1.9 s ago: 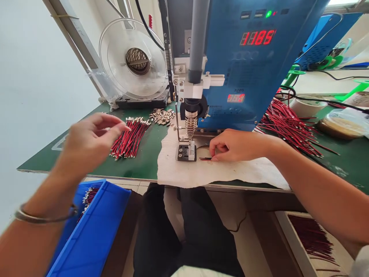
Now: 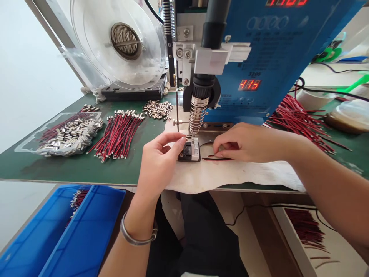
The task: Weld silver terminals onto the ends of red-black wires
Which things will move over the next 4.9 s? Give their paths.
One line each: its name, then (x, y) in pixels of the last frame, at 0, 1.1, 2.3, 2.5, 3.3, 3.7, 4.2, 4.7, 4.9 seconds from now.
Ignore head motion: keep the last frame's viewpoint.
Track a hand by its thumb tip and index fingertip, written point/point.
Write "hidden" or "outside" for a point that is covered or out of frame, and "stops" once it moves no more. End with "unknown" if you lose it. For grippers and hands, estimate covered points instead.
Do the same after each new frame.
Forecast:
short red-black wire: (222, 151) (213, 139) stops
right hand: (215, 155)/(219, 159) (204, 142)/(205, 144) (204, 141)/(202, 147) stops

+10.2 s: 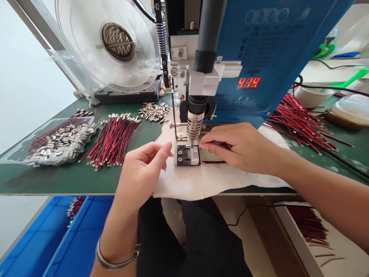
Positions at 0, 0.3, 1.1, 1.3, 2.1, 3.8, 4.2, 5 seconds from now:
small silver terminal: (189, 146) (189, 146) (189, 146) (189, 146) (140, 125) hidden hidden hidden
short red-black wire: (215, 145) (215, 145) (215, 144) (215, 144) (165, 173) hidden hidden hidden
small silver terminal: hidden hidden hidden hidden hidden (73, 145) (61, 129) (185, 140)
short red-black wire: hidden hidden hidden hidden hidden (215, 159) (216, 157) (221, 144)
left hand: (170, 147)/(172, 159) (170, 147)/(171, 161) (169, 147)/(170, 162) (169, 147)/(170, 162) (173, 178)/(181, 198) (72, 149)/(73, 148) (64, 135)/(54, 139) (183, 139)/(182, 140)
right hand: (205, 144)/(201, 153) (205, 144)/(201, 153) (205, 145)/(202, 152) (204, 146)/(202, 153) (171, 186)/(168, 176) (224, 162)/(222, 162) (223, 158)/(222, 162) (219, 150)/(219, 151)

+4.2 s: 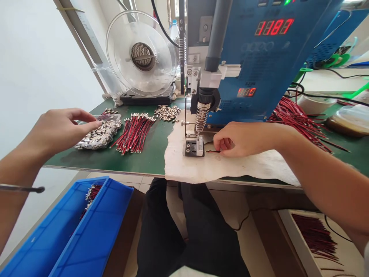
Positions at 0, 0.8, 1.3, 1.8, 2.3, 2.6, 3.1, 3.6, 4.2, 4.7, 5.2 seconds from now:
small silver terminal: (101, 122) (193, 135) (194, 138) (196, 137) stops
short red-black wire: (218, 152) (221, 140) (216, 140) (217, 139) stops
left hand: (104, 126)/(97, 128) (192, 133)/(190, 135) (193, 137)/(194, 137) stops
right hand: (223, 152)/(223, 156) (220, 144)/(220, 146) (203, 140)/(215, 146) stops

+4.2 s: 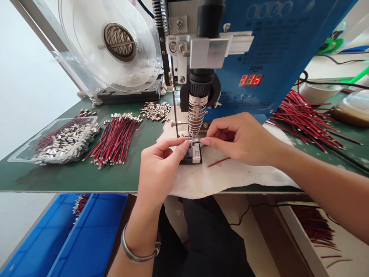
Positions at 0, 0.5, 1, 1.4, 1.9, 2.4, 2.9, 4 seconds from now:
left hand: (190, 141)/(188, 143) (189, 142)/(186, 143) (190, 141)/(187, 141) (190, 141)/(186, 142) (190, 141)/(188, 142) (188, 142)/(187, 142) (187, 141)/(185, 145) (169, 143)/(169, 160)
right hand: (200, 143)/(212, 148) (199, 142)/(212, 148) (200, 142)/(213, 148) (200, 143)/(213, 149) (201, 141)/(212, 148) (201, 141)/(212, 149) (204, 142)/(205, 148) (209, 142)/(206, 153)

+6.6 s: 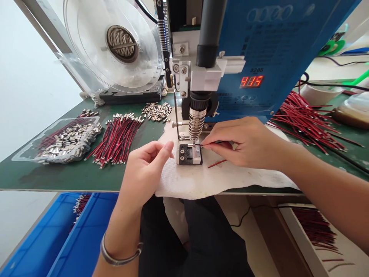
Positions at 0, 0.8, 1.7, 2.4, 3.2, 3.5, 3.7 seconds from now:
small silver terminal: (191, 145) (163, 175) (109, 100) hidden hidden hidden hidden
short red-black wire: (219, 143) (203, 174) (105, 128) (114, 133) hidden hidden hidden
short red-black wire: (222, 162) (222, 162) (222, 162) (222, 162) (230, 160) (224, 154) (221, 150)
small silver terminal: hidden hidden hidden hidden (70, 145) (53, 127) (85, 121)
left hand: (172, 145)/(170, 161) (205, 192)/(212, 196) (106, 133)/(106, 152) (120, 128)/(110, 142) (78, 144)/(66, 152) (61, 127)/(51, 137) (80, 119)/(84, 122)
right hand: (208, 144)/(206, 152) (189, 178)/(186, 191) (222, 157)/(217, 156) (249, 150)/(241, 153) (224, 159)/(220, 164) unknown

